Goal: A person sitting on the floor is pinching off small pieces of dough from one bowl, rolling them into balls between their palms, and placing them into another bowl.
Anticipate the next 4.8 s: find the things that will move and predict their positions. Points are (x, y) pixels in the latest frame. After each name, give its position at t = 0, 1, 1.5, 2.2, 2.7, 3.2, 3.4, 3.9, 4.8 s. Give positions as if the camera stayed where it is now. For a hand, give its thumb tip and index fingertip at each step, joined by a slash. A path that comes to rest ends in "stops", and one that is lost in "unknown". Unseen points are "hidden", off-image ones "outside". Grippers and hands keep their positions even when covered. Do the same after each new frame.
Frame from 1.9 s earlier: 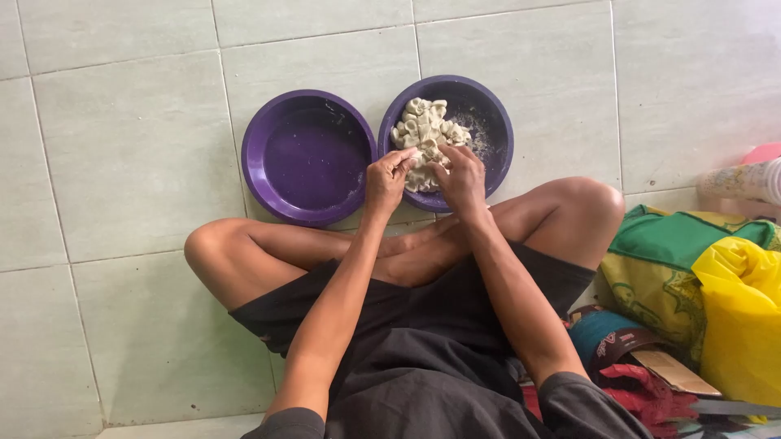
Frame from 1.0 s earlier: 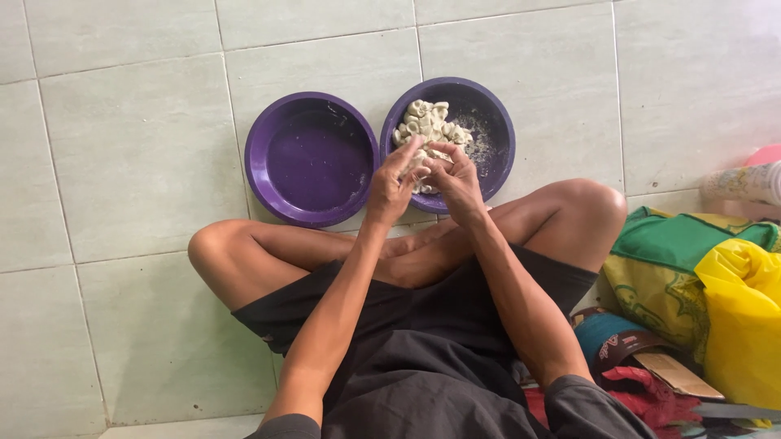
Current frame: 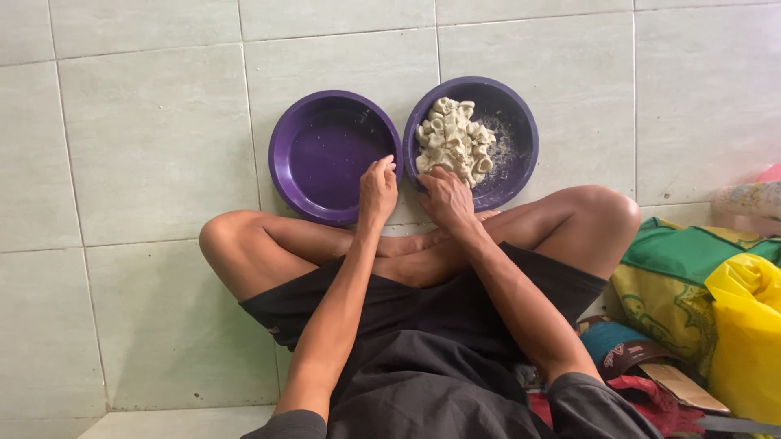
left hand: (387, 171)/(394, 158) (419, 166)/(426, 122) (414, 149)/(413, 100) (408, 163)/(403, 116) (420, 173)/(415, 114) (417, 166)/(416, 114) (415, 167)/(420, 108) (421, 181)/(427, 126) (419, 177)/(421, 129)
right hand: (421, 197)/(420, 180) (458, 140)/(441, 114) (438, 156)/(425, 133) (431, 156)/(420, 132) (428, 153)/(419, 130) stops

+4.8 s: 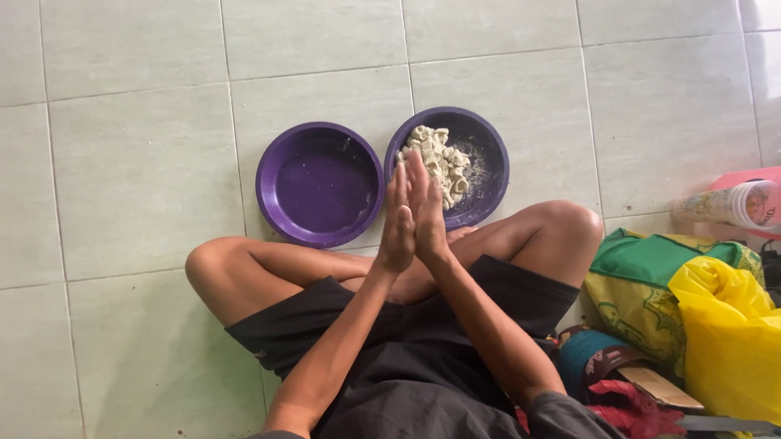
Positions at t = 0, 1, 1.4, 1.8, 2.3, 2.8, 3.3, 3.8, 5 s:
small white dough ball: hidden (406, 219) hidden hidden hidden hidden hidden hidden (402, 195)
left hand: (403, 207)/(403, 164) (384, 201)/(386, 153) (394, 203)/(387, 153) (414, 229)/(409, 173) (416, 210)/(393, 166) (402, 192)/(392, 153) (401, 211)/(395, 166) (410, 200)/(403, 164) (401, 195)/(406, 187)
right hand: (407, 185)/(403, 162) (403, 181)/(399, 160) (399, 182)/(395, 160) (398, 196)/(395, 172) (390, 197)/(386, 172) (389, 200)/(386, 175) (393, 200)/(390, 175) (398, 193)/(394, 168) (412, 195)/(410, 181)

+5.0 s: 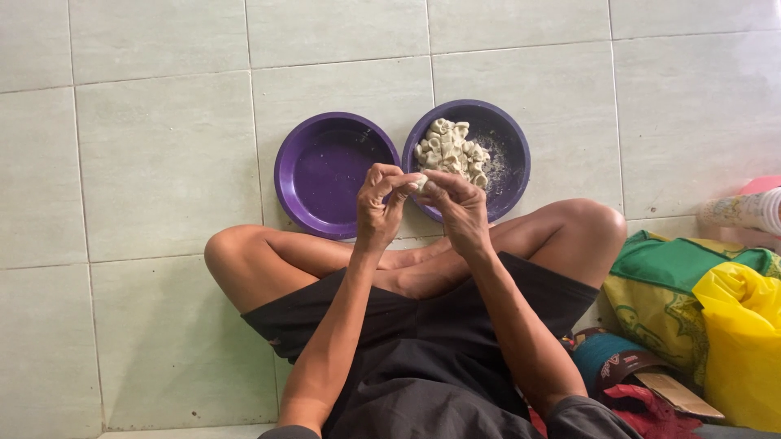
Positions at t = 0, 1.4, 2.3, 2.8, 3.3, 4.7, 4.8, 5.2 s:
small white dough ball: (417, 184) (422, 188) hidden hidden hidden hidden hidden (431, 205)
left hand: (416, 184)/(421, 176) (429, 197)/(428, 166) (405, 187)/(411, 163) (426, 193)/(435, 163) (420, 179)/(427, 146) (418, 188)/(426, 150) (419, 198)/(427, 160) (431, 207)/(437, 167)
right hand: (427, 185)/(426, 171) (431, 182)/(417, 185) (451, 168)/(432, 164) (450, 170)/(427, 155) (429, 183)/(413, 159) (434, 191)/(415, 160) (454, 178)/(429, 142) (460, 175)/(440, 140)

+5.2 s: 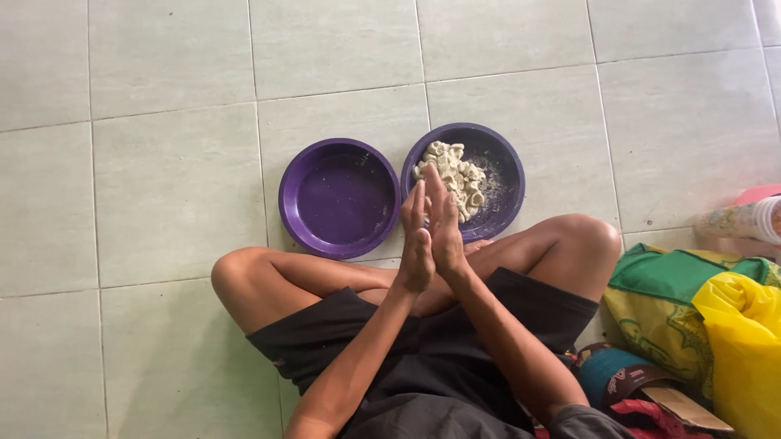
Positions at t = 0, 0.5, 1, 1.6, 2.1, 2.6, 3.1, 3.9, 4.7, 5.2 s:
small white dough ball: (426, 224) hidden hidden (418, 229) hidden hidden hidden (418, 205) (413, 237) (391, 231)
left hand: (426, 225)/(430, 188) (419, 217)/(422, 178) (416, 230)/(420, 187) (409, 202)/(412, 163) (393, 212)/(396, 173) (420, 228)/(416, 179) (398, 209)/(394, 160) (399, 224)/(398, 171) (379, 212)/(381, 159) (350, 184)/(354, 136)
right hand: (452, 195)/(433, 163) (439, 203)/(420, 175) (444, 192)/(424, 163) (446, 186)/(414, 151) (440, 195)/(415, 157) (448, 188)/(421, 154) (433, 213)/(411, 182) (444, 194)/(421, 161) (433, 193)/(410, 163) (420, 205)/(384, 208)

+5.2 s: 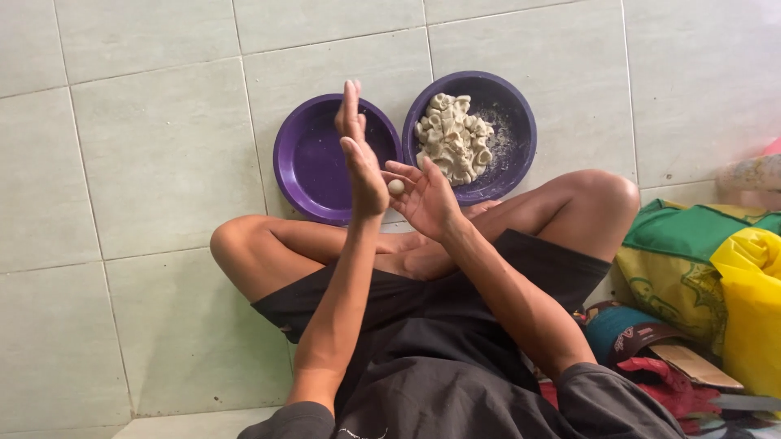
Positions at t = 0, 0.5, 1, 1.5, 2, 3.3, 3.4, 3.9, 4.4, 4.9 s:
small white dough ball: (395, 187) (355, 181) (366, 183) stops
small white dough piece: hidden hidden hidden hidden (476, 151) (446, 152) (445, 155) (441, 151) (421, 151) (418, 154)
left hand: (346, 137)/(350, 81) (363, 176)/(363, 167) (421, 168)/(426, 148) (451, 164)/(453, 132) (454, 166)/(451, 135) (451, 153)/(449, 145) (449, 156)/(446, 150) (446, 152)/(445, 140) (417, 157)/(428, 142) (413, 161)/(418, 130)
right hand: (427, 157)/(388, 161) (394, 166)/(393, 190) (460, 160)/(458, 142) (460, 161)/(456, 152) (473, 149)/(475, 138) (453, 157)/(451, 143) (450, 158)/(449, 146) (450, 151)/(449, 145) (456, 155)/(453, 147) (455, 163)/(448, 146)

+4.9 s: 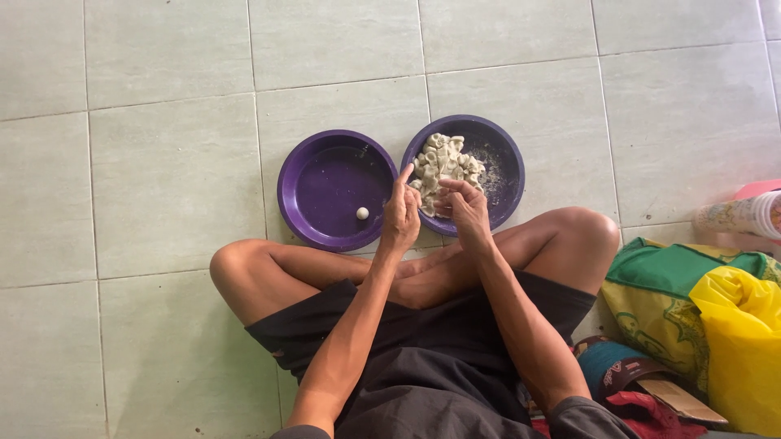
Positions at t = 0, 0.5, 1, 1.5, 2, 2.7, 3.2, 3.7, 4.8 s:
left hand: (408, 193)/(412, 166) (408, 206)/(412, 167) (413, 208)/(413, 166) (423, 206)/(423, 164) (408, 207)/(406, 167) (416, 212)/(411, 172) (426, 214)/(420, 174) (416, 206)/(408, 166) (418, 198)/(408, 159)
right hand: (446, 197)/(440, 182) (440, 195)/(434, 181) (444, 178)/(427, 164) (430, 194)/(415, 170) (432, 195)/(413, 170) (442, 192)/(420, 166) (449, 191)/(428, 167) (443, 194)/(423, 162) (442, 183)/(426, 157)

